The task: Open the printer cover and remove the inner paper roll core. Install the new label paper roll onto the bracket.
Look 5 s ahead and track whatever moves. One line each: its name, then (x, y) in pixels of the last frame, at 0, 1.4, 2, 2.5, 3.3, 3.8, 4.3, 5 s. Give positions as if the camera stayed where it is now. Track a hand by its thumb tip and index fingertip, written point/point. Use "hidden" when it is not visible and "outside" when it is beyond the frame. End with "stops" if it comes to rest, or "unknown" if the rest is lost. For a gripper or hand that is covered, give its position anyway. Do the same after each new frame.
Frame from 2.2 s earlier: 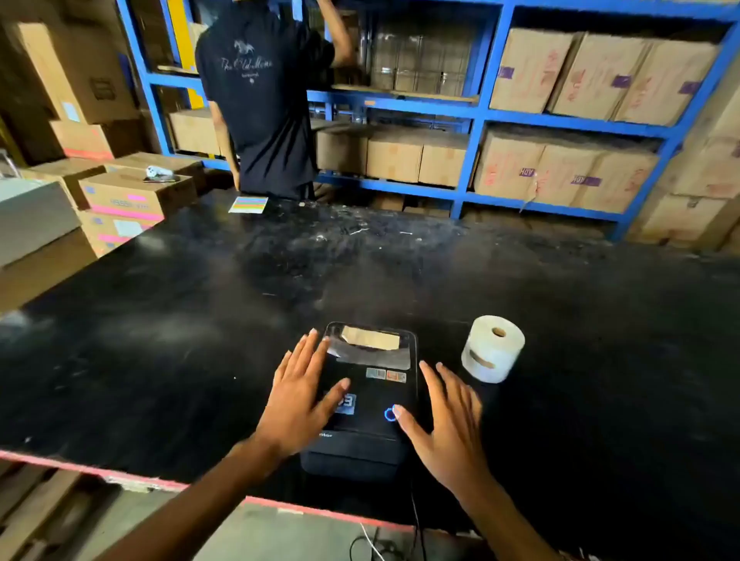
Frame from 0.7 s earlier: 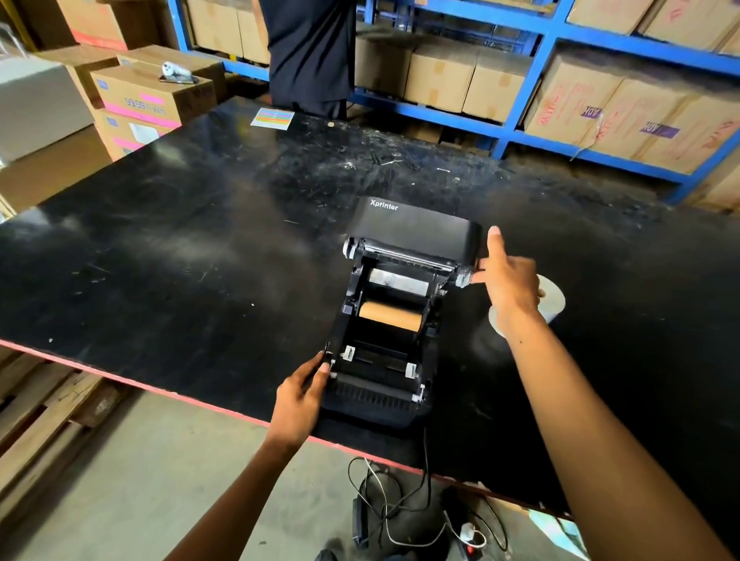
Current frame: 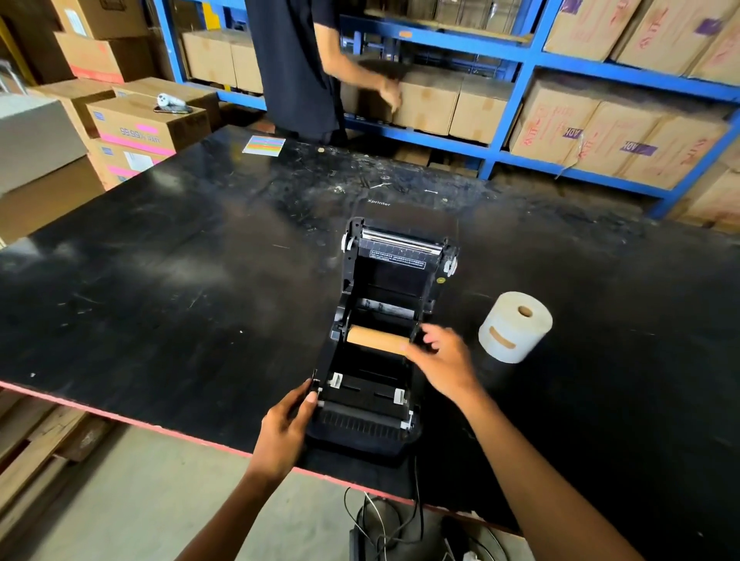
brown cardboard roll core: (379, 340) (581, 400) (550, 402) (515, 378) (516, 401) stops
white label paper roll: (515, 327) (515, 327) (515, 327) (515, 327) (518, 320) (538, 324) (563, 355) (562, 361)
black plastic roll spindle: hidden (609, 415) (579, 401) (545, 424) (526, 431) stops
tan tape strip: (502, 338) (502, 338) (502, 338) (502, 338) (528, 327) (546, 319) (581, 355) (627, 378)
left hand: (314, 397)/(313, 381) (491, 384)/(489, 360) (541, 407)/(534, 395) (503, 384)/(499, 366) (485, 315)/(488, 331) (528, 302)/(534, 322) (565, 334)/(556, 355) (564, 338)/(556, 365)
right hand: (403, 346)/(416, 336) (612, 406)/(605, 412) (573, 392)/(568, 398) (563, 408)/(565, 415) (509, 333)/(521, 308) (563, 319)/(554, 325) (596, 351)/(599, 329) (627, 366)/(627, 368)

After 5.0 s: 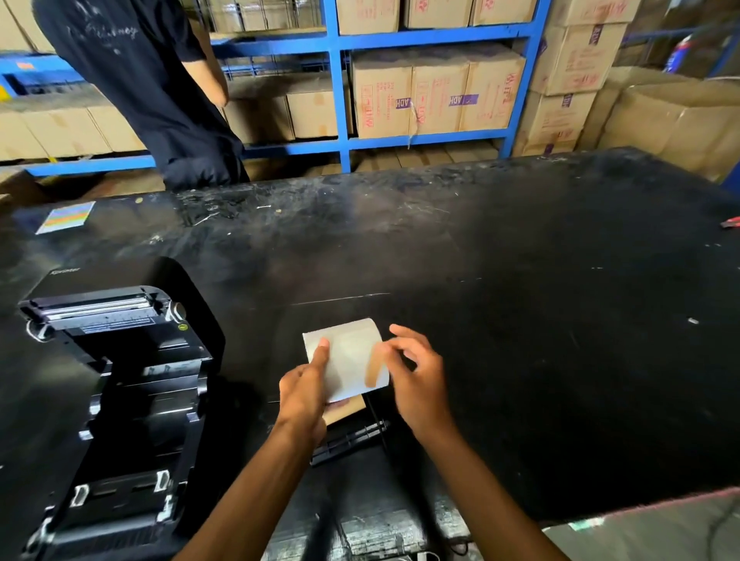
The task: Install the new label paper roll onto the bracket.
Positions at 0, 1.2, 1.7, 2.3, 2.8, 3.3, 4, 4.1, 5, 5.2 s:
white label paper roll: (346, 360) (287, 369) (303, 357) (301, 350) (321, 340) (343, 303) (372, 319) (370, 322) (343, 341) (334, 345)
black plastic roll spindle: (350, 441) (367, 413) (381, 335) (365, 329) (328, 315) (295, 303) (333, 310) (329, 314) (291, 340) hidden
black plastic spindle end guide: hidden hidden hidden hidden hidden hidden (289, 382) (293, 355) (294, 334) (287, 336)
tan tape strip: (375, 364) hidden (425, 425) stops
left hand: (327, 340)/(339, 367) (246, 359)/(258, 359) (260, 350)/(276, 349) (264, 334)/(277, 337) (293, 321)/(300, 329) (315, 280)/(314, 285) (289, 377)/(285, 373) (288, 355)/(287, 352) (279, 351)/(285, 329) (274, 357)/(275, 335)
right hand: (382, 348)/(379, 351) (389, 391)/(403, 398) (412, 328)/(417, 331) (378, 325)/(383, 310) (350, 321)/(354, 299) (350, 280)/(355, 273) (393, 293)/(380, 297) (389, 295)/(377, 299) (358, 312)/(350, 311) (348, 315)/(343, 315)

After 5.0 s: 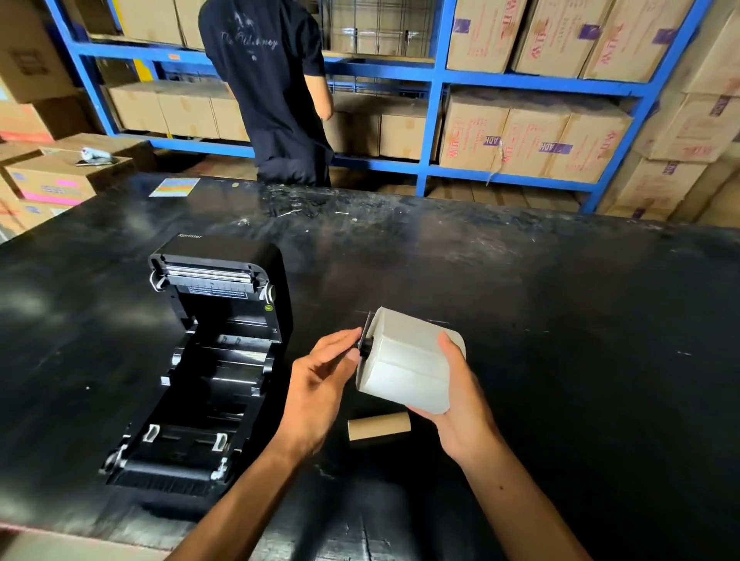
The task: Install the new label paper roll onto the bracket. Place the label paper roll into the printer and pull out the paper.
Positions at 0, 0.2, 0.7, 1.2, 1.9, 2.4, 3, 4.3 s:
white label paper roll: (410, 360) (401, 361) (319, 361) (196, 364) (177, 365) (202, 370) (205, 378) (197, 377)
black plastic spindle end guide: (364, 340) (358, 341) (271, 357) hidden hidden hidden hidden hidden
left hand: (355, 353)/(364, 334) (350, 357)/(356, 337) (266, 364)/(267, 347) (152, 348)/(175, 362) (148, 359)/(170, 363) (167, 363)/(178, 358) (171, 369)/(182, 368) (174, 396)/(117, 424)
right hand: (437, 336)/(426, 333) (428, 336)/(418, 335) (339, 333)/(344, 331) (213, 350)/(241, 326) (189, 358)/(218, 326) (207, 367)/(245, 346) (212, 369)/(251, 349) (217, 405)/(213, 424)

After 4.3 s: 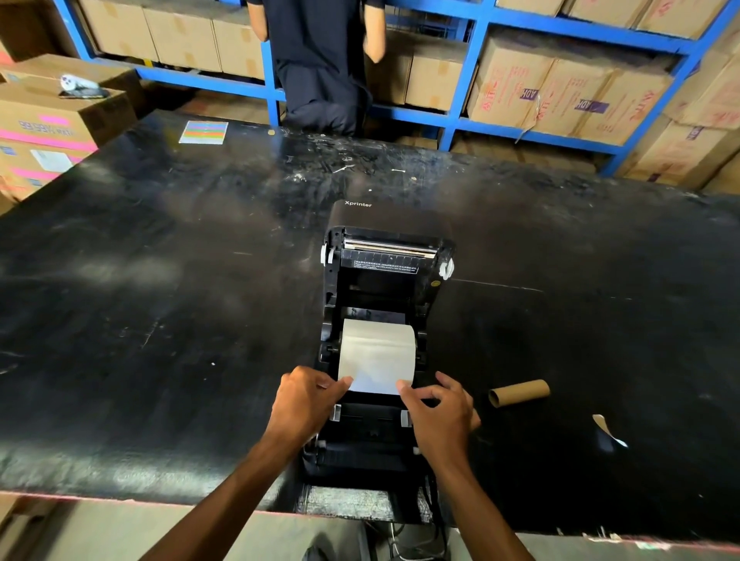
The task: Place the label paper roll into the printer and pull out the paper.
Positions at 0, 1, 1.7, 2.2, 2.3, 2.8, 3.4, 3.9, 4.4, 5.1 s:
left hand: (351, 375)/(316, 406) (348, 375)/(341, 397) (338, 391)/(330, 410) (339, 389)/(332, 409) (339, 393)/(333, 412) (337, 395)/(335, 410) (338, 393)/(332, 410) (333, 392)/(328, 410) (331, 393)/(328, 412) (337, 390)/(334, 401)
right hand: (399, 382)/(406, 403) (396, 386)/(408, 402) (395, 392)/(402, 402) stops

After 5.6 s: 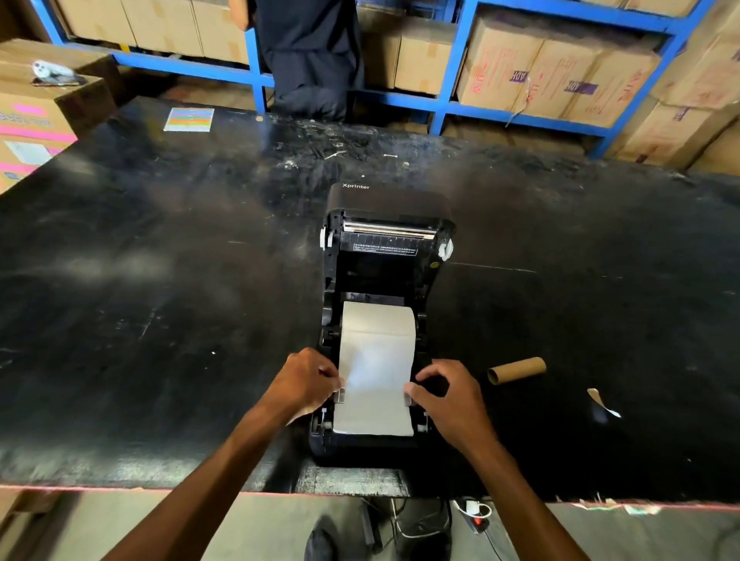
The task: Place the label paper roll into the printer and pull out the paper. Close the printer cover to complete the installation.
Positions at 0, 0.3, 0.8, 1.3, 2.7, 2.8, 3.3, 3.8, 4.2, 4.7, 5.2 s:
black label printer cover: (386, 230) (386, 230) (386, 230) (386, 230) (378, 234) (379, 242) (382, 343) (381, 363) stops
white label paper roll: (377, 345) (377, 347) (391, 373) (411, 433) (405, 552) stops
left hand: (339, 378)/(342, 392) (339, 378)/(341, 390) (354, 439)/(356, 429) (344, 492)/(356, 485) (292, 408)/(309, 426) (293, 409)/(314, 430) (282, 395)/(287, 390) (324, 402)/(310, 411) (326, 417)/(324, 442) (325, 418)/(320, 438) (325, 422)/(326, 441)
right hand: (407, 384)/(416, 383) (381, 446)/(388, 415) (395, 437)/(394, 441) (406, 496)/(400, 499) (409, 229)/(418, 206) (427, 239)/(426, 235) (416, 407)/(455, 332) (430, 413)/(431, 394) (428, 420)/(423, 418) (429, 418)/(427, 416) (430, 417)/(429, 416)

